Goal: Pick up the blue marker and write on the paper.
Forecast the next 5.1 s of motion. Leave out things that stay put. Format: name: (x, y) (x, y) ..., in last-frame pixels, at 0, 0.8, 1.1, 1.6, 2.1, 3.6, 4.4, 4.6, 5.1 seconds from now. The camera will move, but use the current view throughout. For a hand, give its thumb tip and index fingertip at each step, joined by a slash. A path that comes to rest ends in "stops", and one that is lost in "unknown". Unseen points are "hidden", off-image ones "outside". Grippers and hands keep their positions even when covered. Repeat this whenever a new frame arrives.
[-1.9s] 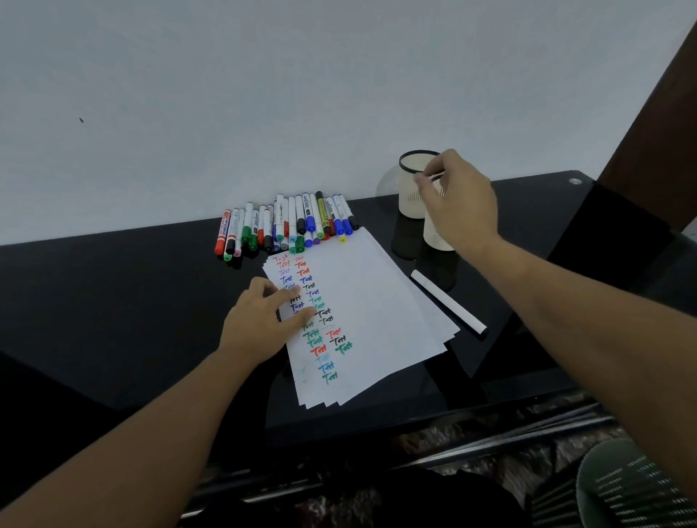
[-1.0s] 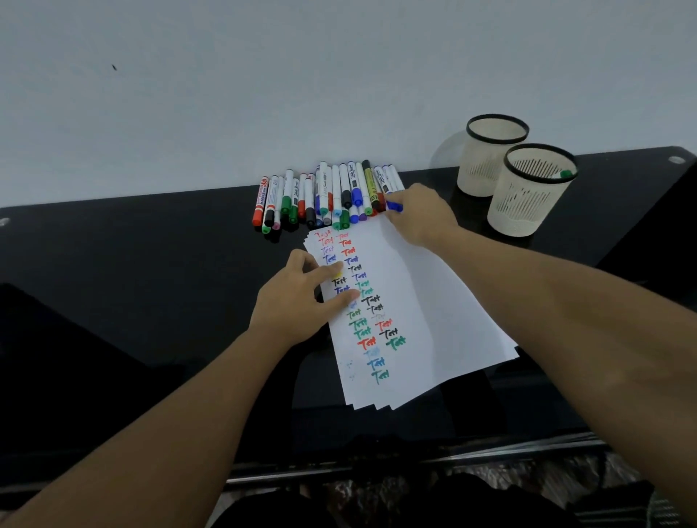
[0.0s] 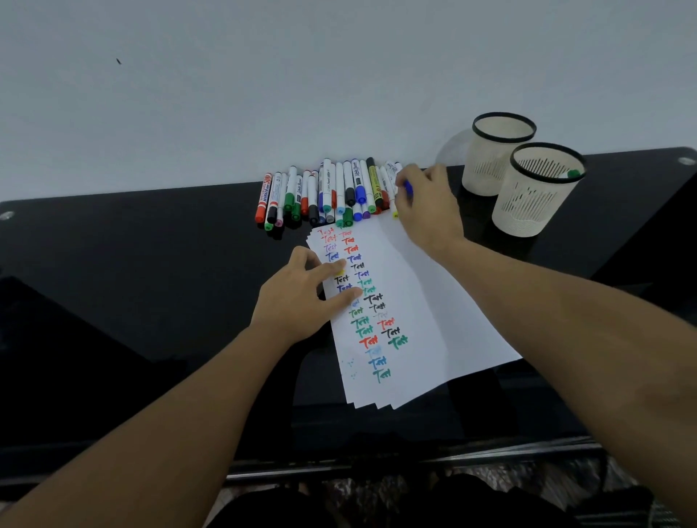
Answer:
blue marker with white barrel: (404, 185) (404, 216) (394, 265) (384, 291) (434, 315) (453, 347) (455, 348) stops
blue marker cap: (408, 189) (397, 211) (372, 259) (357, 290) hidden (339, 312) stops
left hand: (356, 287)/(340, 256) (351, 273)/(344, 243) (340, 277)/(340, 240) (351, 293)/(356, 272) (360, 321)/(369, 286) (362, 332)/(366, 307) stops
right hand: (400, 188)/(401, 183) (391, 218)/(390, 198) (376, 266)/(375, 257) (372, 295)/(380, 271) (421, 324)/(425, 297) (423, 343)/(427, 351) (425, 344)/(427, 351) (432, 341)/(434, 348) (432, 340)/(435, 350)

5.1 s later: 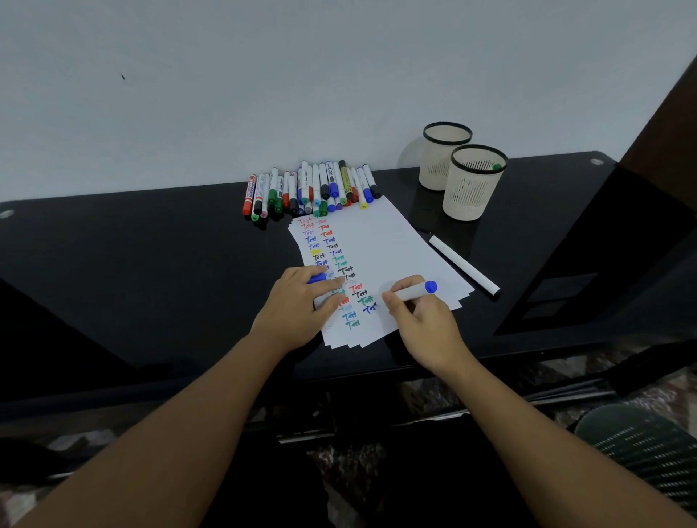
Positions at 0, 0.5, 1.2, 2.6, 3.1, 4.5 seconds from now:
blue marker with white barrel: (409, 293) (409, 293) (395, 285) (355, 274) (370, 273) (480, 133)
blue marker cap: (317, 279) (317, 279) (320, 278) (337, 269) (357, 264) (465, 160)
left hand: (337, 295)/(339, 278) (337, 294)/(340, 276) (317, 281)/(317, 271) (330, 289)/(309, 243) (338, 296)/(326, 275) (345, 277)/(330, 254)
right hand: (389, 292)/(392, 299) (388, 291)/(393, 298) (396, 269)/(383, 252) (347, 275)/(335, 254) (358, 273)/(344, 250) (472, 138)/(476, 147)

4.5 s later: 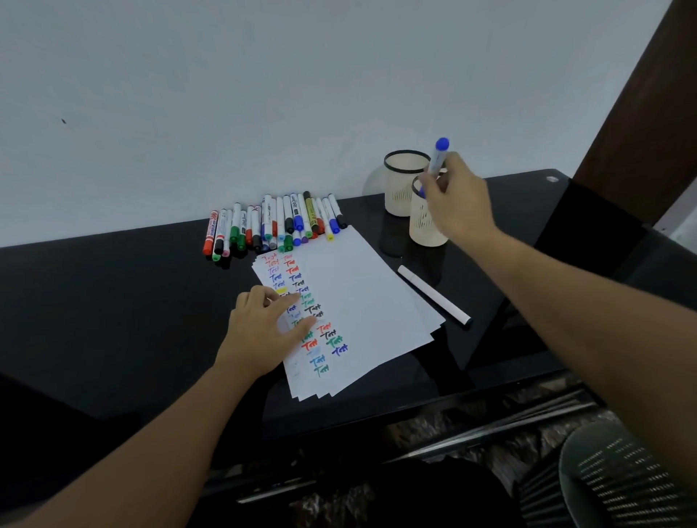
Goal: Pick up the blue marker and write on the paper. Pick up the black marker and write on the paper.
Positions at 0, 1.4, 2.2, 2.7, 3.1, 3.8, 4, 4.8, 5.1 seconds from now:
blue marker with white barrel: (436, 164) (421, 193) stops
black marker with white barrel: (338, 211) (338, 211) (336, 212) (344, 215) (350, 197) (322, 269) (319, 285) (342, 266) (332, 289)
black marker cap: (342, 222) (342, 222) (342, 223) (354, 222) (358, 195) (310, 268) (306, 284) (289, 287) (285, 290)
left hand: (310, 318)/(296, 293) (299, 305)/(285, 278) (296, 304)/(285, 282) (296, 304)/(285, 283) (296, 304)/(285, 283) (291, 301)/(277, 273) (290, 302)/(283, 272) (277, 294)/(277, 278) (281, 301)/(279, 291)
right hand: (428, 170)/(432, 178) (345, 247)/(343, 245) (342, 231)/(343, 217) (357, 225)/(362, 213) (355, 200)/(360, 188) (315, 271)/(308, 260) (307, 283)/(306, 275) (341, 261)/(327, 247) (337, 281)/(323, 257)

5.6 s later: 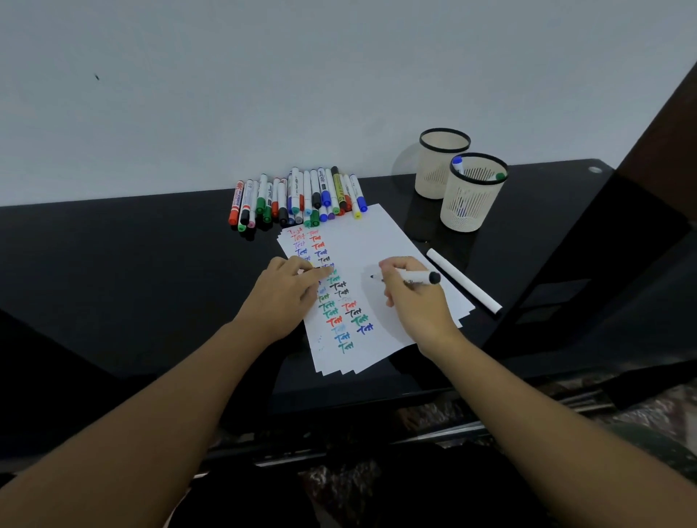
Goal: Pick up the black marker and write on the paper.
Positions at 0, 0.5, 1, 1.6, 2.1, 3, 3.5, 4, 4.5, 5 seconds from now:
black marker with white barrel: (408, 277) (419, 308) (414, 323) (413, 324) (407, 326) (414, 325) (416, 324) (416, 322) (415, 317) (369, 281)
black marker cap: (314, 273) (314, 282) (315, 285) (316, 286) (315, 286) (315, 287) (316, 287) (315, 287) (320, 291) (313, 283)
left hand: (313, 282)/(328, 263) (335, 303)/(331, 281) (344, 320)/(330, 282) (344, 320)/(331, 282) (344, 319)/(332, 282) (345, 320)/(331, 283) (345, 320)/(332, 284) (346, 319)/(332, 283) (321, 299)/(312, 283) (307, 290)/(309, 277)
right hand: (388, 265)/(381, 266) (390, 304)/(392, 308) (386, 322)/(389, 325) (388, 323)/(388, 325) (381, 327)/(382, 327) (387, 324)/(387, 329) (390, 324)/(394, 332) (390, 322)/(394, 329) (392, 312)/(384, 297) (367, 288)/(368, 259)

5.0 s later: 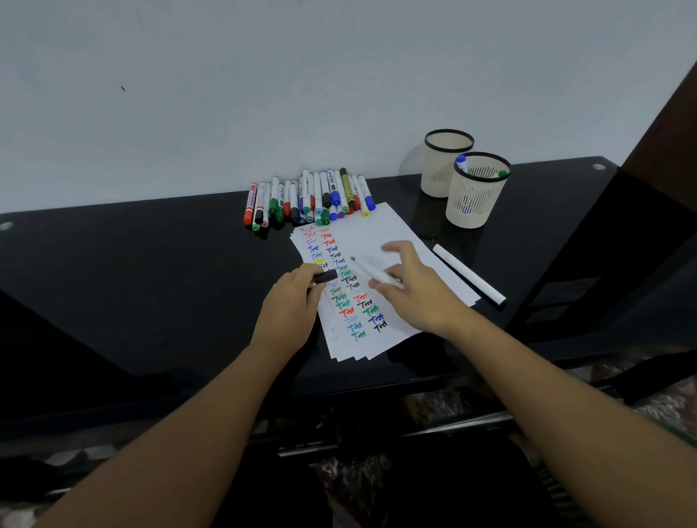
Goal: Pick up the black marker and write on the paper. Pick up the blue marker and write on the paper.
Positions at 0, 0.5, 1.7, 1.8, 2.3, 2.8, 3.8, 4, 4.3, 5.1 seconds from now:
black marker with white barrel: (378, 273) (365, 281) (362, 273) (372, 272) (382, 275) (387, 276) (416, 214) (426, 206) (484, 153) (491, 169)
black marker cap: (325, 277) (333, 280) (351, 269) (362, 262) (372, 263) (378, 264) (436, 205) (447, 194) (463, 177) hidden
left hand: (319, 284)/(320, 271) (326, 286)/(327, 275) (333, 295)/(321, 271) (333, 295)/(321, 272) (333, 294)/(322, 274) (333, 295)/(322, 276) (361, 289)/(344, 259) stops
right hand: (376, 280)/(376, 253) (371, 287)/(361, 273) (359, 274)/(339, 255) (358, 274)/(346, 253) (371, 275)/(358, 250) (366, 278)/(365, 259) (405, 219)/(413, 232) (420, 206)/(430, 231) (472, 155)/(479, 156) (468, 153)/(489, 132)

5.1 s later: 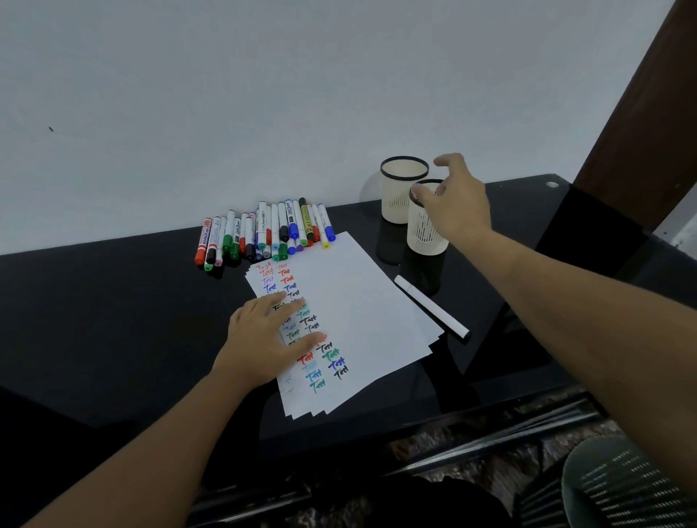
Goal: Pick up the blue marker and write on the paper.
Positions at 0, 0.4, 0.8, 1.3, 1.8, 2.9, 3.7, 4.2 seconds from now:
blue whiteboard marker with white barrel: (326, 223) (326, 223) (324, 224) (335, 232) (341, 241) (316, 272) (297, 292) (302, 289)
left hand: (318, 332)/(301, 296) (296, 309)/(285, 283) (290, 310)/(279, 288) (291, 308)/(279, 285) (291, 309)/(279, 286) (286, 300)/(276, 279) (278, 303)/(274, 291) (277, 304)/(276, 287)
right hand: (419, 185)/(438, 163) (354, 248)/(352, 247) (338, 248)/(330, 226) (333, 245)/(345, 237) (349, 248)/(355, 241) (295, 289)/(301, 283) (293, 290)/(297, 252) (292, 292)/(285, 285)

